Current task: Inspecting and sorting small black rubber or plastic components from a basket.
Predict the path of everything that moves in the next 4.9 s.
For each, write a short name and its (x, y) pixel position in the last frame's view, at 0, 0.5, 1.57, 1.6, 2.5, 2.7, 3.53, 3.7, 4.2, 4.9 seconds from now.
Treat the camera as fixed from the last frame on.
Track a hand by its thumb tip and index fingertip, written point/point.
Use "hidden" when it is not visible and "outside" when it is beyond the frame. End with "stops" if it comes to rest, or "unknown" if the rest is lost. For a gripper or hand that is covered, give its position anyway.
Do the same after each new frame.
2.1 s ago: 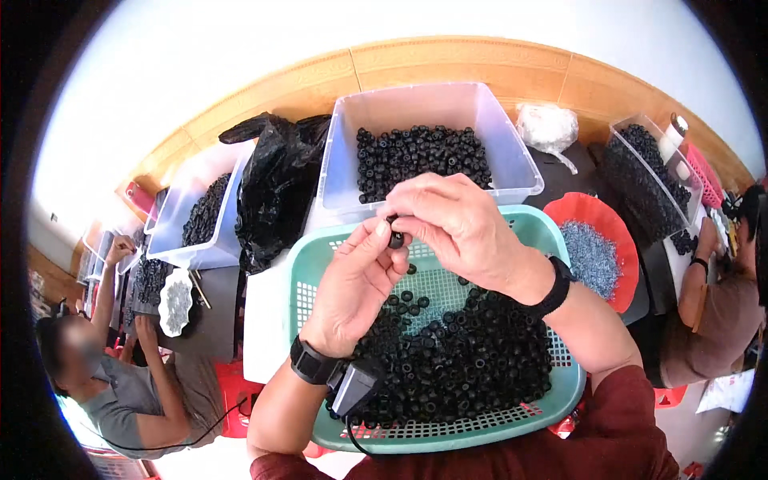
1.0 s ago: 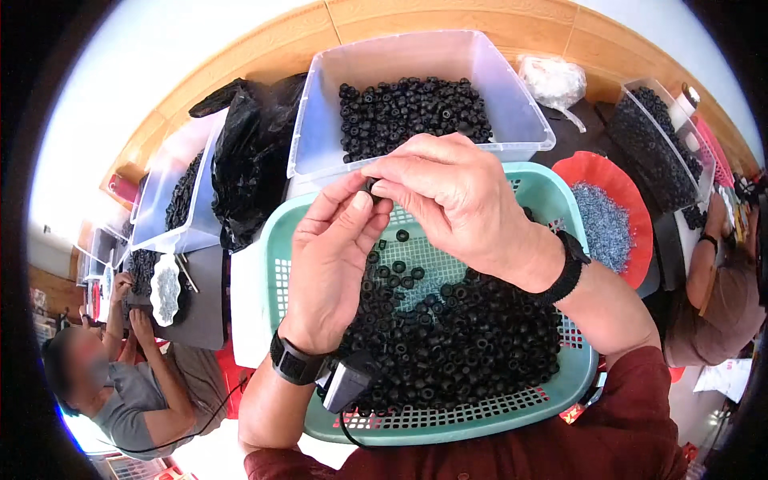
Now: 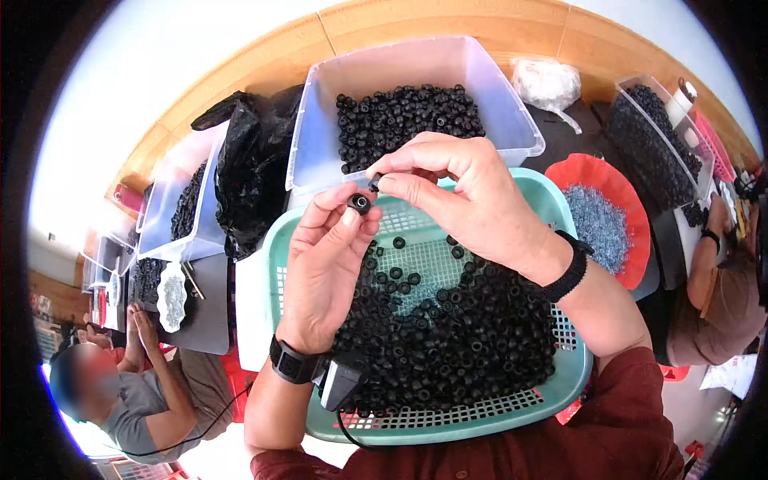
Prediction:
round black plastic housing: (359, 204) (364, 208) (365, 207) (366, 207) (372, 210) (370, 209) (375, 220) (379, 221) (375, 222) (377, 212)
small black plastic cap: (376, 182) (378, 188) hidden hidden hidden hidden (373, 197) (374, 203) (371, 205) (383, 191)
left hand: (347, 215)/(352, 186) (360, 219)/(358, 194) (357, 214)/(357, 193) (358, 215)/(357, 193) (366, 220)/(364, 196) (362, 216)/(362, 195) (352, 212)/(373, 203) (357, 210)/(376, 203) (357, 211)/(375, 203) (367, 216)/(372, 191)
right hand: (388, 183)/(381, 172) (388, 183)/(383, 183) (388, 207)/(388, 205) (387, 208)/(389, 207) (395, 203)/(392, 216) (393, 202)/(394, 211) (393, 194)/(358, 155) (395, 198)/(355, 164) (390, 208)/(382, 196) (399, 192)/(389, 182)

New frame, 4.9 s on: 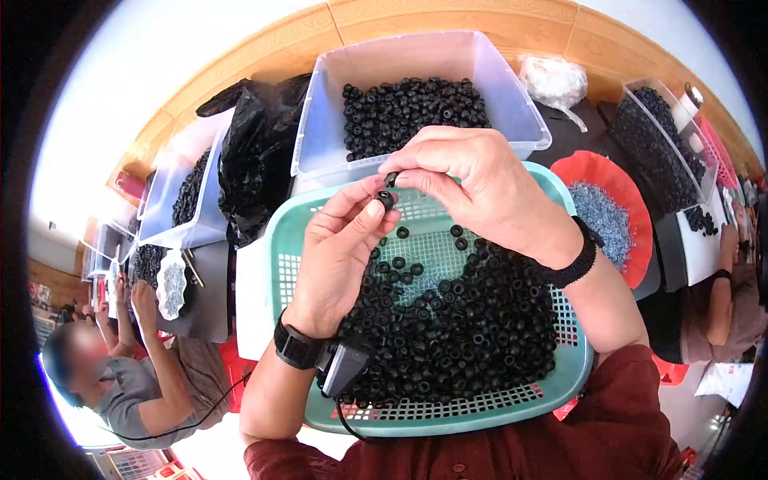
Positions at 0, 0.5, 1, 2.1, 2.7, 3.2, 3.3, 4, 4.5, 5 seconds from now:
left hand: (374, 204)/(379, 179) (382, 211)/(366, 171) (383, 211)/(367, 177) (378, 211)/(373, 192) (364, 208)/(365, 192) (362, 200)/(379, 188) (363, 200)/(380, 191) (356, 200)/(377, 187) (355, 205)/(376, 204) (364, 200)/(383, 190)
right hand: (407, 180)/(398, 170) (403, 191)/(398, 185) (402, 194)/(394, 188) (391, 204)/(395, 204) (393, 217)/(380, 190) (387, 213)/(377, 187) (384, 216)/(378, 187) (385, 213)/(370, 179) (387, 224)/(367, 197) (388, 212)/(374, 180)

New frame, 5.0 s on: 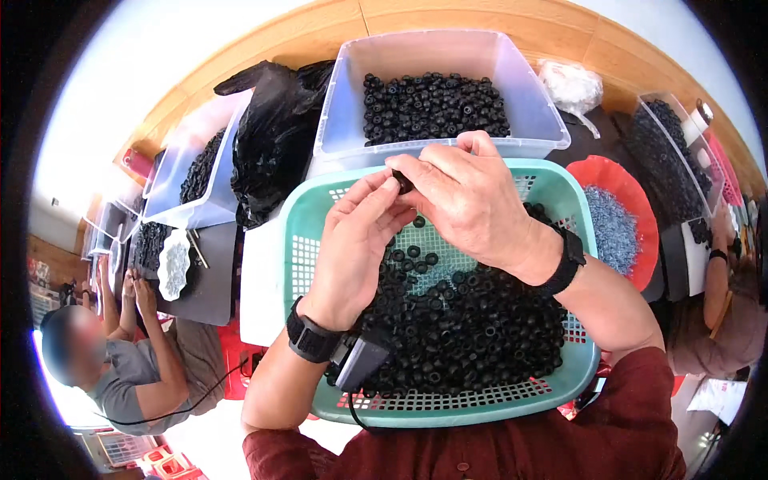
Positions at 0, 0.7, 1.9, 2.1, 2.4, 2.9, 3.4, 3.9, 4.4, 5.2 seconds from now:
small black plastic cap: hidden hidden (394, 175) (395, 175) (394, 177) (397, 175) (401, 173) (405, 171) (404, 173) (410, 180)
left hand: (388, 183)/(406, 176) (387, 188)/(399, 174) (389, 189)/(406, 178) (386, 187)/(412, 178) (386, 188)/(412, 173) (394, 188)/(395, 166) (386, 189)/(391, 166) (399, 191)/(405, 171) (392, 187)/(402, 174) (398, 195)/(402, 181)
right hand: (411, 197)/(400, 164) (408, 209)/(396, 169) (410, 207)/(396, 171) (408, 206)/(394, 168) (410, 206)/(396, 163) (406, 199)/(402, 160) (405, 200)/(396, 157) (414, 171)/(403, 172) (415, 173)/(400, 166) (426, 184)/(418, 175)

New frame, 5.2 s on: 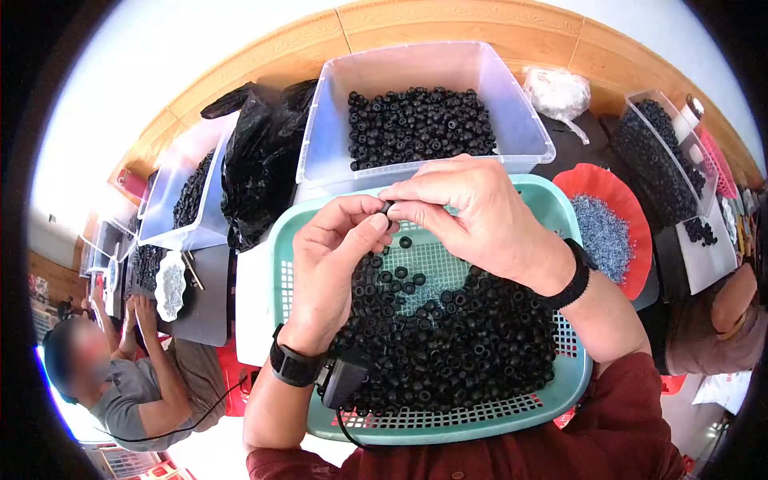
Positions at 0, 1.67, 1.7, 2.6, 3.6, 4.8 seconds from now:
small black plastic cap: (388, 205) (384, 202) (385, 202) hidden (367, 204) hidden
left hand: (378, 220)/(382, 206) (372, 213)/(373, 203) (372, 213)/(373, 203) (371, 217)/(384, 204) (350, 206)/(382, 191) (369, 213)/(387, 212)
right hand: (404, 209)/(396, 200) (396, 222)/(405, 212) (397, 223)/(403, 209) (400, 222)/(401, 207) (380, 235)/(369, 194) (388, 241)/(380, 205)

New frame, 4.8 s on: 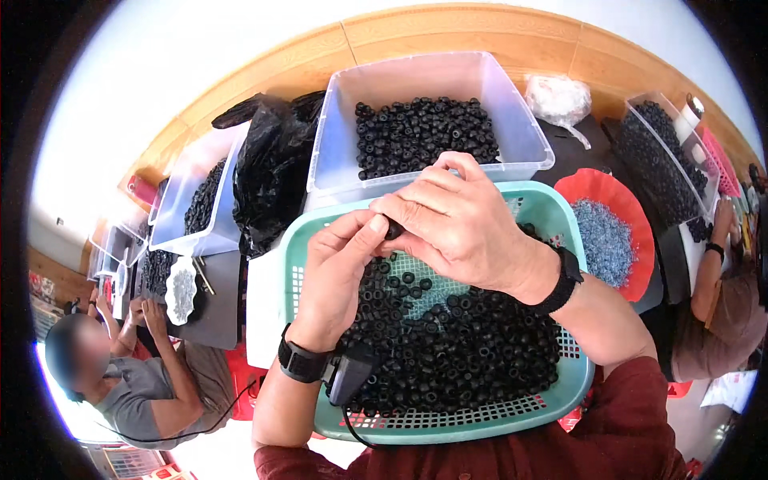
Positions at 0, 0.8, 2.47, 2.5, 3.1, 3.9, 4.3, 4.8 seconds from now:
left hand: (378, 221)/(395, 220) (386, 223)/(400, 212) (373, 224)/(392, 219) (374, 224)/(392, 220) (395, 238)/(397, 217) (395, 233)/(399, 212) (397, 234)/(400, 208) (381, 223)/(395, 203)
right hand: (397, 247)/(389, 213) (395, 237)/(379, 205) (392, 244)/(373, 200) (388, 244)/(374, 196) (393, 210)/(433, 255) (401, 207)/(436, 243) (399, 207)/(435, 240) (400, 186)/(415, 204)

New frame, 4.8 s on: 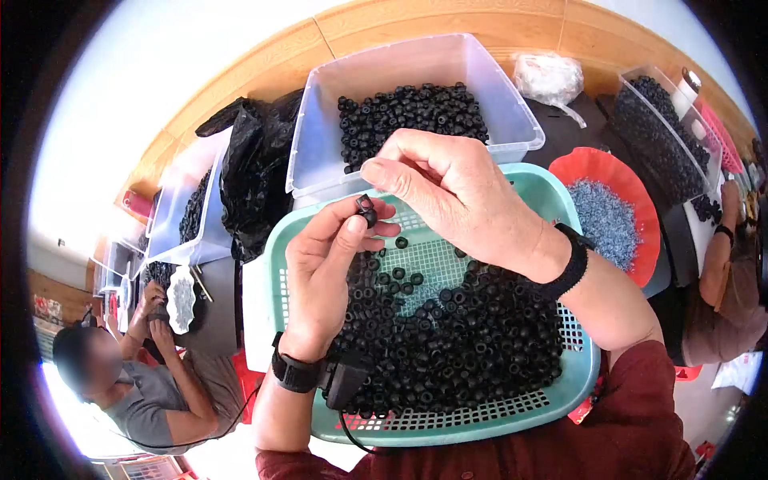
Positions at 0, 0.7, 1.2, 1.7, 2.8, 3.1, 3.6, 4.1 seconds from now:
round black plastic housing: (367, 217) (344, 201) (363, 210) (368, 227) (368, 220) (345, 210) (340, 207) (366, 219)
small black plastic cap: (364, 202) hidden hidden hidden hidden hidden (355, 165) hidden
left hand: (359, 217)/(374, 195) (324, 203)/(347, 184) (335, 215)/(362, 183) (349, 238)/(365, 202) (359, 228)/(372, 205) (338, 217)/(345, 193) (325, 211)/(339, 189) (346, 223)/(355, 204)
right hand: (372, 177)/(394, 195) (404, 202)/(403, 189) (392, 252)/(399, 251) (389, 251)/(392, 247) (372, 187)/(355, 222) (372, 191)/(351, 224) (376, 180)/(362, 179) (361, 206)/(349, 210)

